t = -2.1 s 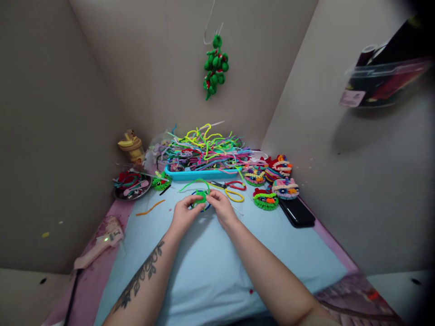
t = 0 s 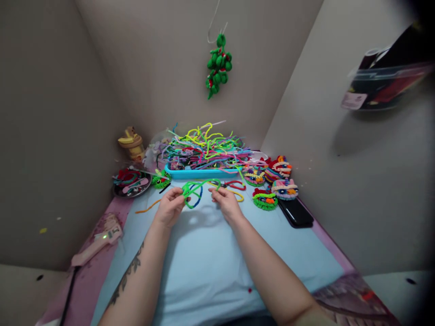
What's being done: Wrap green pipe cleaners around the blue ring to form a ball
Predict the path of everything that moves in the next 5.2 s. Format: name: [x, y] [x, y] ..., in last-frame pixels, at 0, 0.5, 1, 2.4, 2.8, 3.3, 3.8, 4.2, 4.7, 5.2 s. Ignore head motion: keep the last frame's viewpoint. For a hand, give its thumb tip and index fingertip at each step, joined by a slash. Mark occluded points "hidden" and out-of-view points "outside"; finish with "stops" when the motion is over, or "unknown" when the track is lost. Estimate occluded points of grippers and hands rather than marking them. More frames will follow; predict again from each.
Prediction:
blue ring woven with green pipe cleaner: [192, 195] [196, 199] [202, 201] [205, 199] [204, 200] [202, 198] [200, 198] [201, 199] [200, 196] [180, 187]
left hand: [185, 197]/[182, 192] [200, 201]/[197, 197] [204, 202]/[200, 198] [203, 205]/[204, 198] [203, 206]/[202, 197] [204, 204]/[200, 197] [202, 201]/[197, 194] [200, 199]/[199, 194] [199, 198]/[195, 195] [181, 189]/[176, 190]
right hand: [212, 190]/[210, 191] [216, 189]/[215, 187] [215, 190]/[216, 189] [217, 191]/[219, 188] [210, 195]/[212, 192] [204, 204]/[209, 188] [206, 204]/[209, 196] [204, 202]/[204, 198] [203, 200]/[203, 197] [196, 224]/[197, 222]

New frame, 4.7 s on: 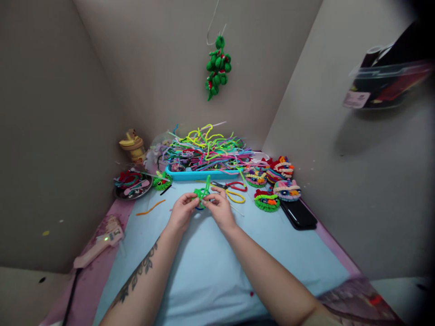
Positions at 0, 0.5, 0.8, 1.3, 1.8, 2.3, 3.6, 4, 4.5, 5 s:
blue ring woven with green pipe cleaner: [200, 197] [181, 189] [175, 190] [201, 196] [202, 197] [201, 199] [198, 201] [201, 205] [206, 197] [200, 197]
left hand: [200, 200]/[196, 196] [182, 191]/[177, 191] [177, 190]/[172, 190] [200, 199]/[197, 197] [203, 202]/[201, 199] [203, 203]/[201, 201] [201, 200]/[192, 189] [204, 207]/[198, 192] [192, 195]/[186, 189] [203, 201]/[195, 190]
right hand: [204, 201]/[204, 199] [196, 226]/[197, 224] [205, 227]/[199, 220] [207, 200]/[207, 193] [206, 199]/[208, 195] [206, 201]/[206, 199] [206, 201]/[206, 202] [207, 201]/[208, 201] [213, 194]/[215, 199] [209, 195]/[210, 199]

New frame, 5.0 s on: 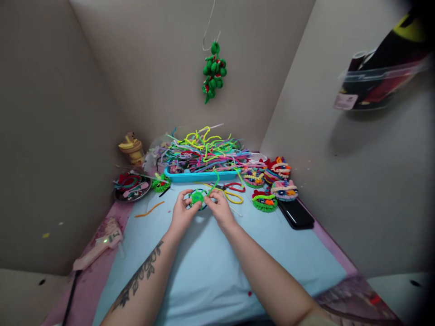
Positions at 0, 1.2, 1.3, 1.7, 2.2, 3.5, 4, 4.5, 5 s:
right hand: [206, 196]/[208, 200] [211, 196]/[216, 194] [208, 199]/[213, 196] [202, 208]/[207, 190] [205, 204]/[210, 186] [205, 200]/[206, 202] stops

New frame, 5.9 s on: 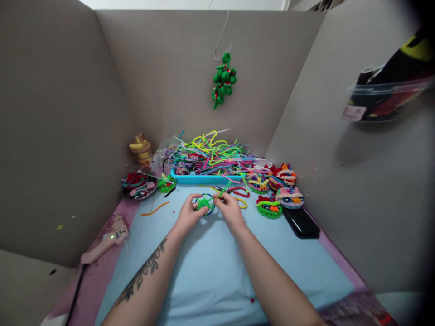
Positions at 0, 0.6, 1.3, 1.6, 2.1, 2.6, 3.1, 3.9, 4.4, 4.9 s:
left hand: [210, 208]/[203, 197] [208, 209]/[202, 197] [211, 215]/[205, 201] [208, 213]/[204, 198] [208, 207]/[199, 191] [204, 203]/[194, 191] [205, 203]/[197, 192] [204, 203]/[196, 192] stops
right hand: [214, 200]/[214, 198] [210, 205]/[211, 205] [211, 205]/[211, 203] [210, 205]/[211, 208] [215, 197]/[215, 201] [220, 196]/[220, 193] [225, 197]/[222, 194] [224, 195]/[223, 193] [211, 204]/[212, 197] [211, 207]/[215, 198]

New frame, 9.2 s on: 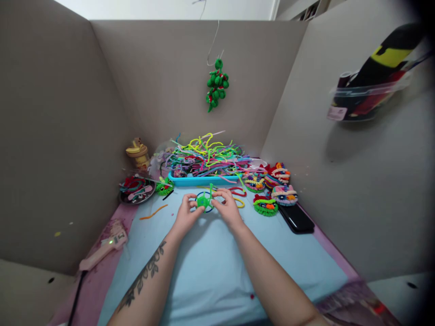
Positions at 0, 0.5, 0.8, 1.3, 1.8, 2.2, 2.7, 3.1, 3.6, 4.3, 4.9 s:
right hand: [212, 200]/[212, 196] [210, 202]/[210, 202] [212, 199]/[213, 203] [210, 199]/[211, 203] [208, 201]/[209, 205] [219, 197]/[218, 190] [218, 196]/[217, 193] [216, 196]/[217, 193] [217, 197]/[219, 195] [206, 207]/[206, 200] [204, 210]/[207, 204]

